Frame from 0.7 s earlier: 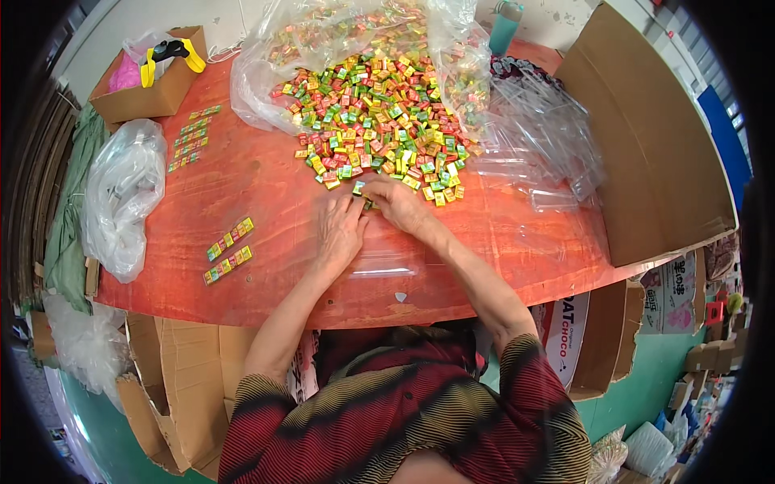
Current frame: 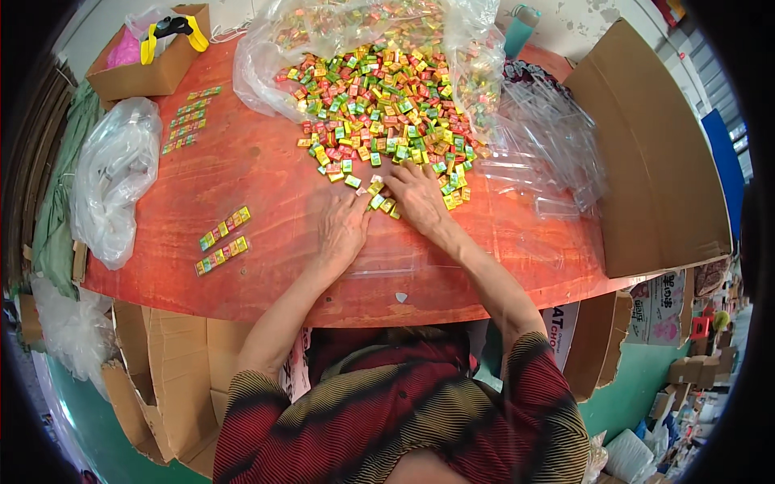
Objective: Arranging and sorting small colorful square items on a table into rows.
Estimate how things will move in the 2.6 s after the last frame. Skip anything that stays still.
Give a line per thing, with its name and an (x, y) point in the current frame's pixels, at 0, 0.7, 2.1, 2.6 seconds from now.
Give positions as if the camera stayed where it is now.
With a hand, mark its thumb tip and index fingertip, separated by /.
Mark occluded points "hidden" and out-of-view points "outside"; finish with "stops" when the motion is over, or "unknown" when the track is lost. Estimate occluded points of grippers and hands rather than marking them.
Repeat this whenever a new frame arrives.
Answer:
green and white wrapped candy: hidden (385, 198) (371, 214) (362, 212)
right hand: (394, 194)/(389, 176) (399, 209)/(391, 203) (389, 183)/(384, 176) (390, 193)/(396, 179)

